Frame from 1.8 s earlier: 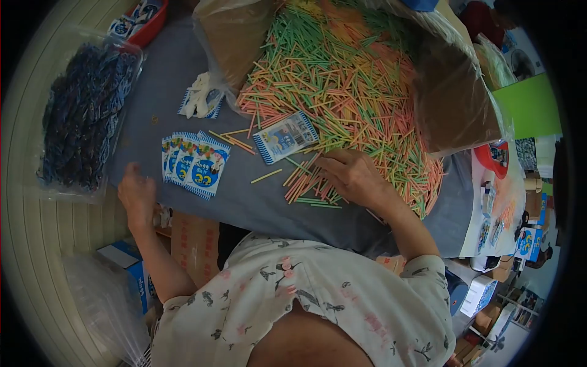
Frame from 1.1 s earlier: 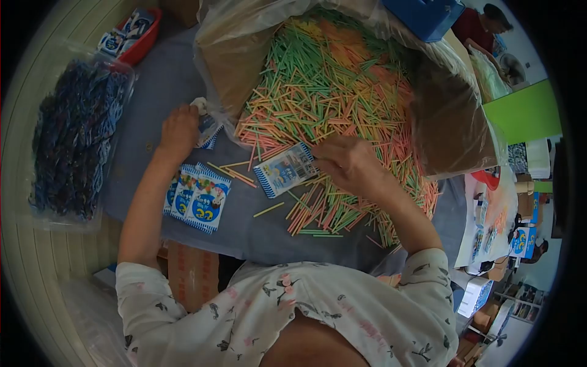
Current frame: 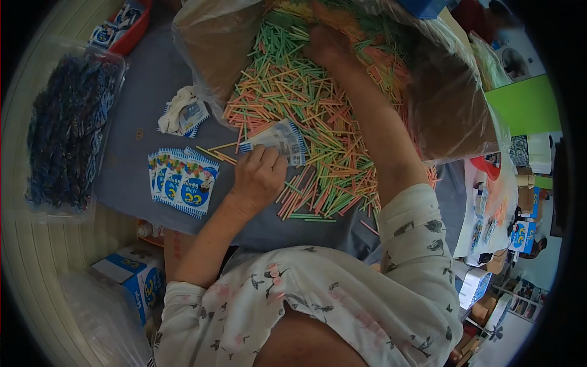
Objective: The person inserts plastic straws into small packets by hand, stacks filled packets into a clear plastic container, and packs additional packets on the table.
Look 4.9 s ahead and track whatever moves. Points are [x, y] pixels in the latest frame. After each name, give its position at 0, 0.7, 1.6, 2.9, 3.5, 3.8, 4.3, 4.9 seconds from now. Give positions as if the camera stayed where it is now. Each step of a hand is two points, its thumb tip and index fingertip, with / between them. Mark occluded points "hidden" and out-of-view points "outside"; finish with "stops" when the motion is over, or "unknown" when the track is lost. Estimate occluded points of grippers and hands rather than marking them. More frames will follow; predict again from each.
blue and white printed packet: [278, 143] [278, 141] [284, 142] [291, 115] [288, 127] [271, 145] [204, 175] [191, 189]
blue and white printed packet: hidden hidden hidden [289, 149] [289, 149] [289, 149] [289, 149] [271, 141]
bunch of green straws: hidden [348, 25] [368, 43] [319, 99] hidden hidden hidden hidden
left hand: [276, 166]/[277, 163] [274, 160]/[273, 149] [265, 158]/[269, 147] [293, 130]/[290, 124] [283, 143]/[281, 128] [276, 155]/[275, 140] [201, 176]/[200, 163] [279, 165]/[278, 153]
right hand: [304, 48]/[311, 38] [305, 22]/[310, 14] [342, 30]/[331, 41] [294, 97]/[268, 99] [389, 47]/[340, 32] [289, 162]/[268, 122] [264, 100]/[256, 83] [302, 38]/[308, 34]

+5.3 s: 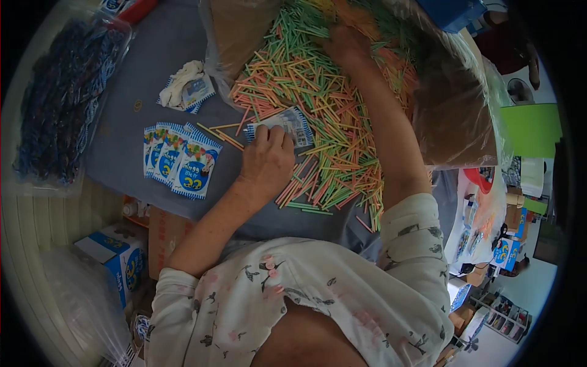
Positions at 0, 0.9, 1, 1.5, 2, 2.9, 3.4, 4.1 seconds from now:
blue and white printed packet: [282, 128] [286, 135] [287, 134] [302, 119] [348, 79] [325, 126] [232, 169] [209, 174]
blue and white printed packet: hidden hidden hidden hidden [293, 144] [293, 144] [293, 144] [282, 127]
bunch of green straws: hidden [376, 62] [374, 72] [347, 105] [368, 75] hidden hidden hidden
left hand: [281, 151]/[283, 143] [270, 148]/[269, 145] [275, 145]/[271, 142] [301, 139]/[296, 131] [342, 96]/[338, 94] [316, 137]/[316, 132] [224, 164]/[225, 154] [278, 159]/[277, 154]
right hand: [317, 40]/[329, 37] [367, 46]/[338, 55] [368, 56]/[337, 65] [336, 99]/[292, 107] [395, 52]/[379, 18] [326, 98]/[313, 84] [342, 83]/[337, 72] [293, 24]/[302, 19]

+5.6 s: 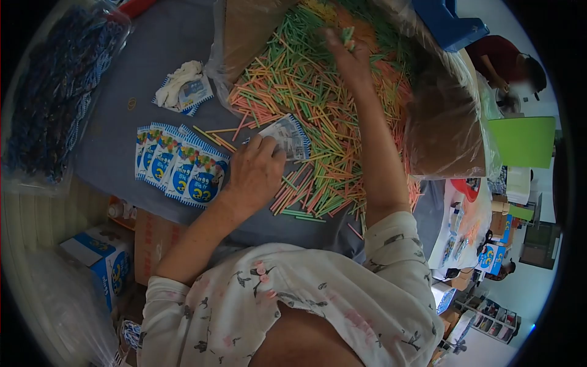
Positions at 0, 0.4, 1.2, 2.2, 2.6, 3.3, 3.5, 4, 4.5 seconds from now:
blue and white printed packet: [284, 139] [287, 141] [330, 134] [334, 126] [286, 157] [190, 173] stops
blue and white printed packet: hidden hidden hidden [257, 144] [257, 144] [257, 144] [283, 138] [291, 138] [287, 140]
bunch of green straws: [348, 38] [325, 75] [385, 119] [342, 123] hidden hidden hidden hidden hidden
bunch of yellow straws: hidden hidden hidden hidden hidden hidden hidden [371, 59] [376, 105]
left hand: [276, 162]/[276, 154] [274, 165]/[278, 156] [315, 144]/[315, 133] [331, 143]/[328, 120] [301, 156]/[304, 149] [269, 169]/[273, 154] [279, 167]/[281, 160] [284, 156]/[286, 147] [271, 161]/[277, 155]
right hand: [325, 35]/[318, 37] [311, 72]/[307, 69] [380, 108]/[328, 113] [361, 99]/[316, 98] [307, 162]/[287, 127] [354, 82]/[362, 73] [352, 88]/[358, 71] [367, 66]/[374, 53] [381, 111]/[375, 92]

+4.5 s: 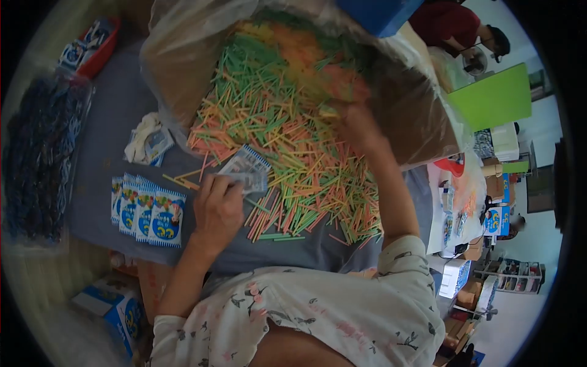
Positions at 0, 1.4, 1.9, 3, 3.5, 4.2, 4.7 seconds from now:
blue and white printed packet: [246, 171] [245, 170] [244, 175] [272, 164] [271, 166] [260, 169] [266, 172]
bunch of yellow straws: [329, 112] [352, 88] [350, 100] [331, 138] [323, 155] [290, 177] hidden
left hand: [234, 193]/[238, 187] [232, 194]/[234, 192] [236, 202]/[236, 196] [259, 181]/[254, 174] [262, 184]/[260, 178] [258, 185]/[255, 177] [261, 186]/[261, 175]
right hand: [335, 116]/[325, 99] [330, 91]/[335, 95] [330, 91]/[319, 100] [350, 105]/[313, 116] [327, 135]/[286, 140] [294, 175]/[248, 166] [261, 175]/[237, 150]

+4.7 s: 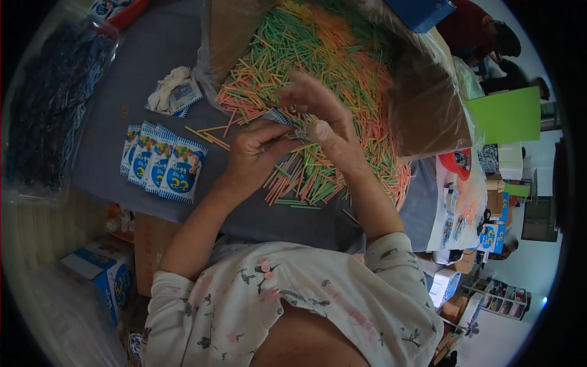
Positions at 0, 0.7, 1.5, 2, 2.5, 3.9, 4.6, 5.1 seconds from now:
blue and white printed packet: [297, 133] [235, 178] [209, 170] stops
blue and white printed packet: [276, 117] [276, 117] [283, 124] [297, 124] [288, 127] [280, 134] [290, 128] [318, 121]
bunch of orange-yellow straws: hidden hidden hidden [365, 70] [379, 72] [354, 74] [371, 94] [355, 109]
left hand: [292, 143]/[295, 133] [233, 189]/[236, 174] [275, 156]/[272, 148] [278, 145]/[276, 143] [268, 152]/[271, 146] [265, 156]/[264, 150] [270, 138]/[269, 131] [304, 132]/[303, 124]
right hand: [313, 116]/[284, 97] [320, 106]/[313, 94] [364, 80]/[359, 59] [364, 79]/[360, 60] [363, 71]/[364, 58] [340, 67]/[334, 70] [367, 75]/[333, 79] [368, 91]/[314, 104]

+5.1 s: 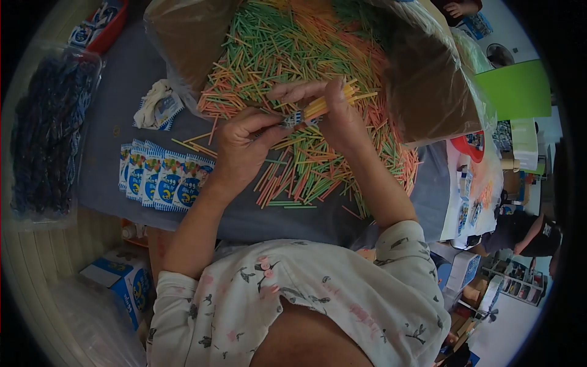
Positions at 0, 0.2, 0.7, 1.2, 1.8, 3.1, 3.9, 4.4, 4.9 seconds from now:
blue and white printed packet: [293, 120] [304, 116] [293, 116] [286, 108] [270, 136] [192, 182] stops
blue and white printed packet: hidden hidden hidden hidden [260, 120] [264, 128] [256, 132] [258, 133] [278, 124]
bunch of yellow and mixed straws: hidden hidden hidden hidden hidden hidden [334, 51] [353, 63] [338, 93]
left hand: [283, 132]/[281, 123] [287, 133]/[287, 125] [280, 132]/[282, 121] [282, 122]/[284, 108] [275, 143]/[277, 135] [257, 152]/[256, 150] [251, 154]/[250, 147] [247, 154]/[246, 150] [264, 140]/[260, 134]
right hand: [341, 79]/[285, 102] [329, 85]/[281, 104] [334, 69]/[285, 90] [295, 103]/[267, 66] [281, 133]/[244, 108] [332, 87]/[335, 77] [323, 59]/[337, 34] [335, 58]/[332, 59] [342, 68]/[289, 76]

